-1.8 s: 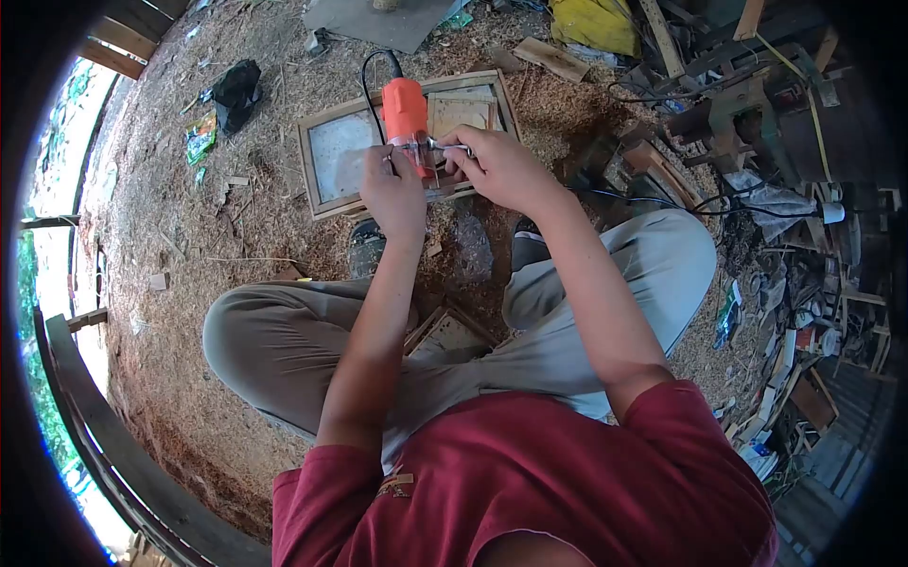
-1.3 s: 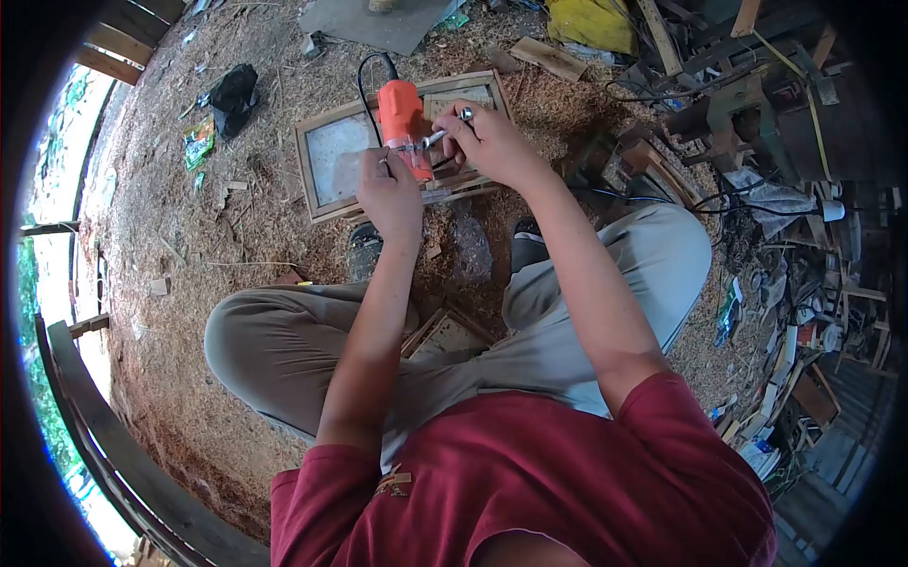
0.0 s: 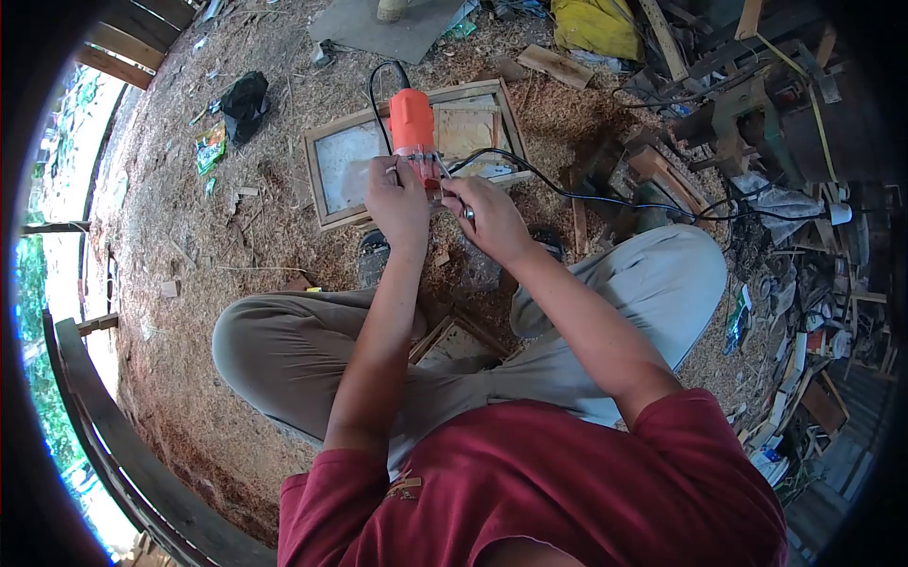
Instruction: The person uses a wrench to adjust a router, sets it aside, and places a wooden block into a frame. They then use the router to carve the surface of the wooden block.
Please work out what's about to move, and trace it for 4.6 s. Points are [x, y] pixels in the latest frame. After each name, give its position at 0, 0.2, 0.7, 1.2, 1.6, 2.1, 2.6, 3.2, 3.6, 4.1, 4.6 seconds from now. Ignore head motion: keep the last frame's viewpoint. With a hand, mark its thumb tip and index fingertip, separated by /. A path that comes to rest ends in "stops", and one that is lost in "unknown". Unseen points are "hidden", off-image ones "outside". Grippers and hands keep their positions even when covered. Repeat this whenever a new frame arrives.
silver combination wrench: [453, 189] [451, 190] [448, 191] [453, 168] [452, 149] [463, 172] [454, 187] [451, 187] [455, 156] [469, 174] [453, 189]
right hand: [446, 205]/[447, 187] [446, 207]/[447, 194] [441, 207]/[446, 198] [443, 165]/[450, 172] [442, 134]/[446, 145] [457, 173]/[463, 178] [445, 196]/[450, 193] [442, 189]/[449, 191] [441, 138]/[447, 155] [467, 164]/[463, 171] [439, 190]/[452, 193]

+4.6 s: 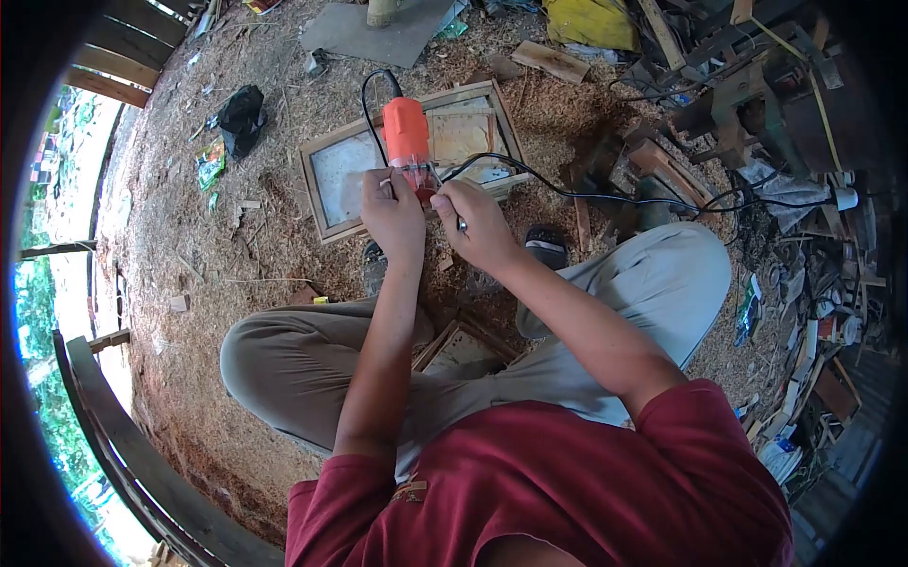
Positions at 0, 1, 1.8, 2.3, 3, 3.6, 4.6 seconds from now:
silver combination wrench: [447, 198] [447, 208] [455, 184] [448, 178] [453, 170] [447, 163] [393, 178]
black hex key: [387, 183] [387, 183] [389, 184] [394, 187] [396, 189] [397, 186] [332, 199]
left hand: [397, 171]/[396, 177] [394, 171]/[395, 178] [395, 176]/[394, 179] [401, 180]/[398, 183] [398, 181]/[397, 184] [400, 179]/[398, 184] [325, 209]/[326, 199]
right hand: [433, 201]/[446, 202] [431, 208]/[442, 205] [435, 179]/[446, 188] [432, 175]/[441, 183] [439, 167]/[442, 174] [432, 158]/[437, 163] [389, 197]/[361, 175]

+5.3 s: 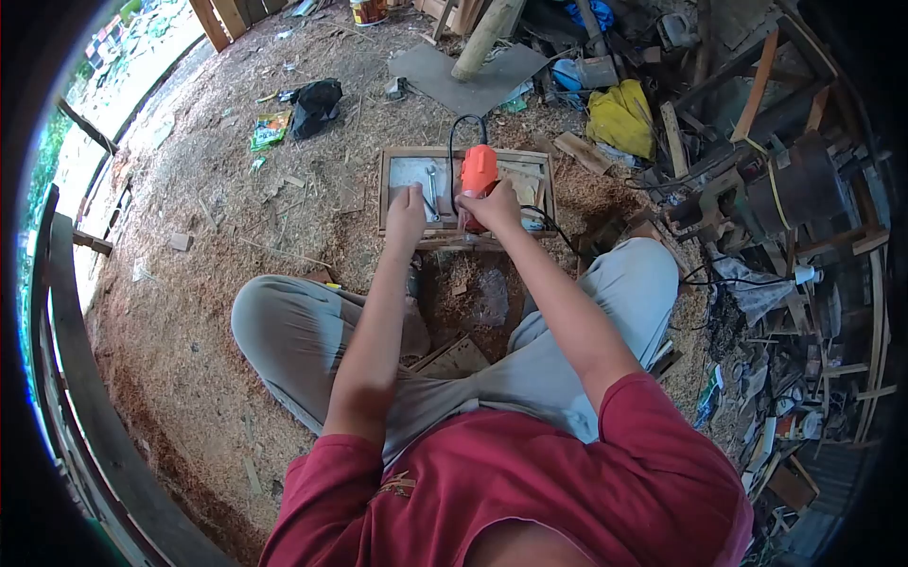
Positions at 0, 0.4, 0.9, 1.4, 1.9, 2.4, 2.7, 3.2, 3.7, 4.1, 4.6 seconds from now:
orange trim router: [478, 176] [525, 157] [644, 137] [594, 141] [566, 156] [562, 159] stops
left hand: [415, 183]/[419, 188] [372, 140]/[393, 142] [485, 132]/[488, 145] [479, 141]/[477, 158] [456, 134]/[459, 154] [451, 136]/[454, 157] [446, 134]/[450, 157] [442, 137]/[448, 159] [437, 135]/[449, 157] stops
right hand: [459, 199]/[498, 184] [527, 150]/[516, 152] [635, 132]/[634, 118] [570, 151]/[595, 129] [544, 171]/[570, 144] [538, 172]/[562, 146] unknown

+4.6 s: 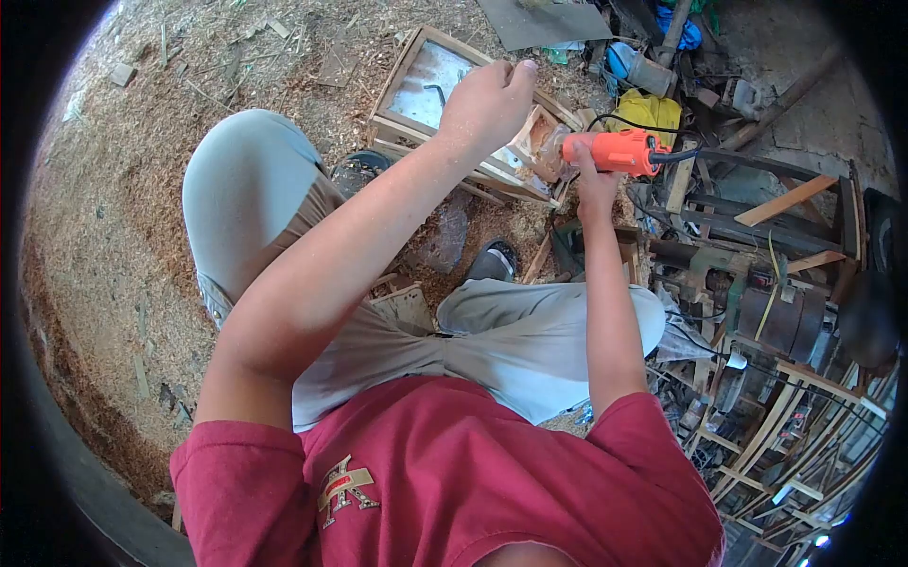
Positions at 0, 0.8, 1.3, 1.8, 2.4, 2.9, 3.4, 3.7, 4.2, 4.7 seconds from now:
orange trim router: [610, 152] [643, 153] [642, 204] [636, 200] [616, 188] [612, 181] [604, 191] [614, 209] [657, 279] [780, 378]
left hand: [528, 63]/[513, 90] [594, 58]/[581, 67] [673, 166]/[686, 143] [672, 166]/[680, 140] [664, 195]/[649, 111] [675, 151]/[642, 94] [672, 185]/[649, 110] [673, 205]/[663, 123] [728, 307]/[736, 208] [816, 429]/[863, 334]
right hand: [580, 144]/[594, 139] [610, 162]/[624, 132] [606, 216]/[612, 167] [592, 206]/[603, 170] [573, 193]/[580, 167] [595, 208]/[591, 157] [558, 211]/[563, 170] [564, 237]/[568, 187] [595, 276]/[604, 244] [743, 371]/[766, 318]

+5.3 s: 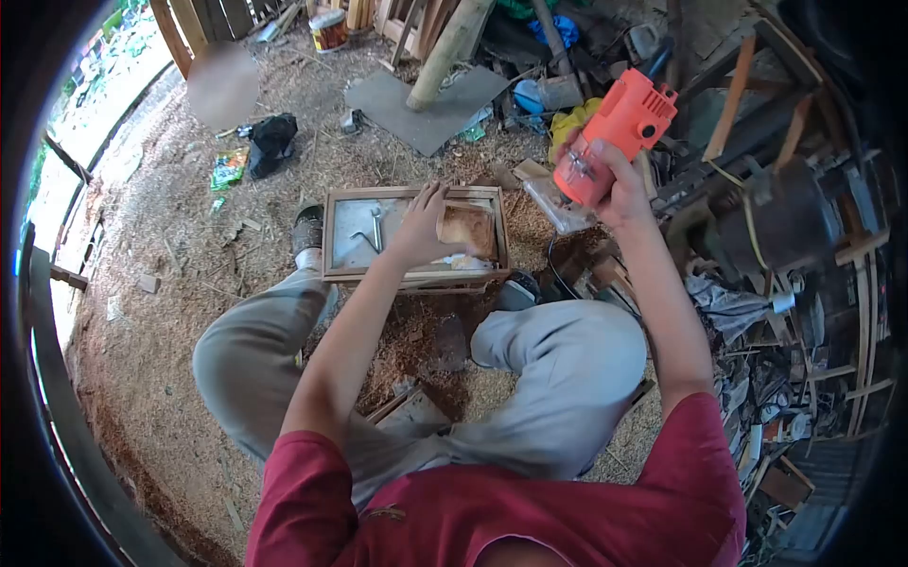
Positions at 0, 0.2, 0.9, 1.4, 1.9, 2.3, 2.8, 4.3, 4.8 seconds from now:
orange trim router: [616, 135] [565, 149] [506, 182] [513, 191] [512, 190] [511, 188] [502, 186] stops
right hand: [595, 145]/[589, 122] [540, 162]/[545, 136] [499, 186]/[500, 158] [504, 192]/[509, 163] [501, 192]/[508, 163] [498, 190]/[506, 162] [490, 188]/[497, 163] [491, 189]/[497, 164] [488, 189]/[501, 156]

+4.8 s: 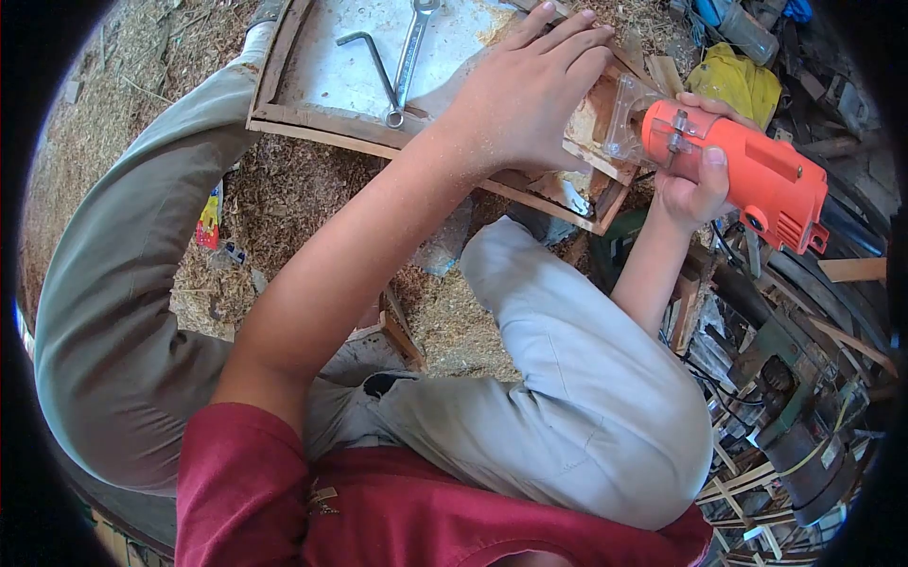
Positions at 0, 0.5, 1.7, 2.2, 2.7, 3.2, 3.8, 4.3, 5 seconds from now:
right hand: [708, 145]/[760, 116] [712, 150]/[745, 117] [709, 162]/[749, 129] [713, 147]/[748, 115] [702, 145]/[733, 105] [714, 152]/[747, 118] [707, 141]/[742, 107] [707, 141]/[741, 109] [704, 143]/[748, 113]

